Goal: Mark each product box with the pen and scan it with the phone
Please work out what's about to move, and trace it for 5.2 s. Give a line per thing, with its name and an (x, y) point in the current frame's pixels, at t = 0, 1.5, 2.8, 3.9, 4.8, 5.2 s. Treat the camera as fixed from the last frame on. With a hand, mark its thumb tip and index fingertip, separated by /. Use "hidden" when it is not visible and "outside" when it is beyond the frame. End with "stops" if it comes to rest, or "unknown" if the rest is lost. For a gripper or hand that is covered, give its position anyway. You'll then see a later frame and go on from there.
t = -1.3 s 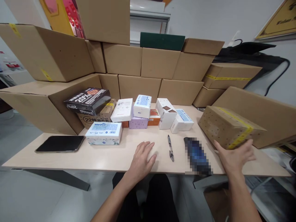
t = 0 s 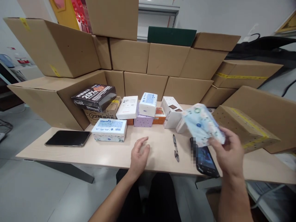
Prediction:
blue and white floral tissue pack: (203, 125) (154, 140) (156, 138) (157, 140) (156, 137) (156, 137)
black and clear pen: (176, 147) (176, 147) (176, 147) (175, 139) (181, 172) (173, 168)
left hand: (148, 145)/(148, 138) (135, 140)/(137, 133) (138, 141)/(139, 133) (154, 152)/(151, 136) (155, 152)/(153, 137) (155, 150)/(151, 134)
right hand: (209, 138)/(218, 127) (170, 146)/(170, 135) (162, 152)/(165, 141) (174, 142)/(174, 135) (168, 159)/(167, 152) (160, 151)/(159, 151)

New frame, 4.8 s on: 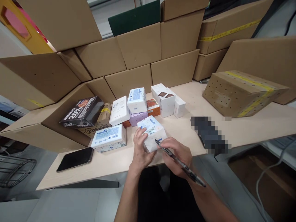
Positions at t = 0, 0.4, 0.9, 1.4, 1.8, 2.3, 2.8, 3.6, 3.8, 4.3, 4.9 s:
blue and white floral tissue pack: (152, 133) (152, 132) (152, 132) (152, 132) (153, 133) (152, 132) (145, 119) (141, 118) (143, 116) (149, 111) (149, 110)
black and clear pen: (179, 162) (172, 160) (172, 160) (173, 160) (178, 140) (165, 138) stops
rugged black phone: (210, 134) (210, 134) (210, 134) (210, 134) (210, 134) (210, 134) (207, 131) (161, 134) (150, 134) (144, 130) (143, 129)
left hand: (156, 146)/(147, 135) (155, 145)/(145, 132) (155, 145)/(146, 131) (155, 145)/(145, 131) (155, 146)/(146, 131) (154, 143)/(140, 127) (145, 126)/(127, 113) (151, 148)/(143, 132) unknown
right hand: (165, 153)/(161, 147) (157, 146)/(155, 147) (156, 146)/(155, 147) (158, 147)/(157, 148) (177, 135)/(172, 127) (182, 135)/(178, 126) (198, 137)/(213, 128) (160, 145)/(175, 130) (150, 145)/(162, 130) (146, 142)/(155, 128) (146, 141)/(153, 126)

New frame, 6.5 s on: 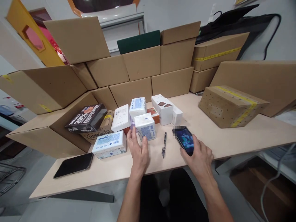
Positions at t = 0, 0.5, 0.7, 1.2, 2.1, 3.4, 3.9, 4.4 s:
blue and white floral tissue pack: (145, 127) (146, 130) (149, 138) (211, 114) (211, 117) stops
flat white product box: (177, 114) (177, 114) (177, 114) (177, 114) (182, 105) (143, 131) (143, 132) (140, 136)
left hand: (144, 137)/(134, 126) (144, 144)/(142, 135) (146, 153)/(148, 146) (149, 151)/(148, 142) (152, 153)/(156, 148) (142, 150)/(132, 139) (141, 151)/(131, 140) (141, 160)/(130, 153)
right hand: (183, 146)/(193, 135) (166, 146)/(169, 129) (160, 146)/(151, 130) (204, 126)/(224, 119) (186, 112)/(192, 109) (156, 148)/(157, 141) (156, 153)/(157, 142) (153, 159)/(156, 142)

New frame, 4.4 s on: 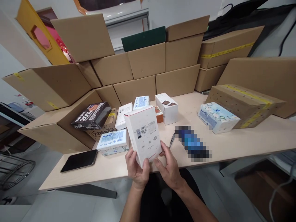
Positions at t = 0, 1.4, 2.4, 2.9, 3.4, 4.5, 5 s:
black and clear pen: (172, 140) (192, 155) (165, 132) (162, 133) (162, 133) (175, 149) (175, 149)
flat white product box: (144, 135) (154, 142) (147, 147) (146, 146) (146, 147) (149, 144) (153, 142)
left hand: (145, 159)/(134, 151) (141, 155)/(140, 143) (156, 153)/(160, 148) (157, 153)/(159, 148) (157, 153)/(159, 148) (153, 151)/(158, 146) (158, 150)/(162, 146)
right hand: (156, 158)/(160, 142) (188, 152)/(181, 149) (158, 132)/(159, 134) (157, 134)/(156, 136) (157, 134)/(156, 136) (182, 145)/(177, 135) (187, 149)/(195, 137)

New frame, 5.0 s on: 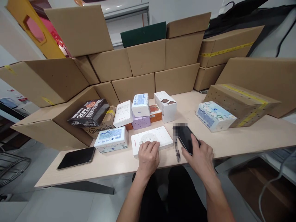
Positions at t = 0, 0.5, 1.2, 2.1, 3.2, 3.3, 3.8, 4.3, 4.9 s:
rugged black phone: (186, 139) (174, 139) (158, 141) (159, 141) (190, 138) (188, 137) stops
flat white product box: (152, 140) (149, 141) (142, 139) (142, 139) (153, 140) (153, 140) (168, 151) (213, 117) (201, 116)
left hand: (156, 148)/(160, 143) (154, 149)/(158, 141) (150, 147)/(150, 136) (150, 147)/(149, 136) (151, 151)/(145, 133) (151, 152)/(145, 132) (157, 160)/(156, 137) (156, 150)/(155, 137) (155, 150)/(153, 137)
right hand: (184, 147)/(193, 135) (172, 149)/(184, 135) (158, 153)/(168, 140) (158, 153)/(168, 140) (188, 143)/(200, 132) (186, 144)/(196, 133) (188, 148)/(188, 134) (215, 133)/(233, 126) (189, 117)/(205, 108)

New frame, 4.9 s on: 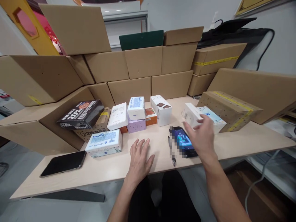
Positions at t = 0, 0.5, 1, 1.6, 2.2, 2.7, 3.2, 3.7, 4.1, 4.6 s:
white and brown Su-per Meal box: (161, 110) (165, 111) (150, 144) (145, 144) (145, 145) (137, 148) (144, 147) (152, 147) (147, 150) (145, 151)
left hand: (150, 155)/(149, 141) (147, 155)/(148, 143) (127, 155)/(130, 139) (134, 154)/(126, 141) (125, 156)/(123, 142) (125, 158)/(126, 142) (125, 175)/(130, 152) (132, 163)/(135, 152) (130, 159)/(125, 149) (135, 165)/(125, 149)
right hand: (183, 122)/(199, 113) (167, 112)/(174, 104) (168, 159)/(172, 144) (157, 150)/(158, 139) (158, 150)/(160, 138) (152, 154)/(148, 148) (152, 175)/(160, 154) (159, 157)/(175, 140) (165, 142)/(163, 135) (166, 141)/(162, 136)

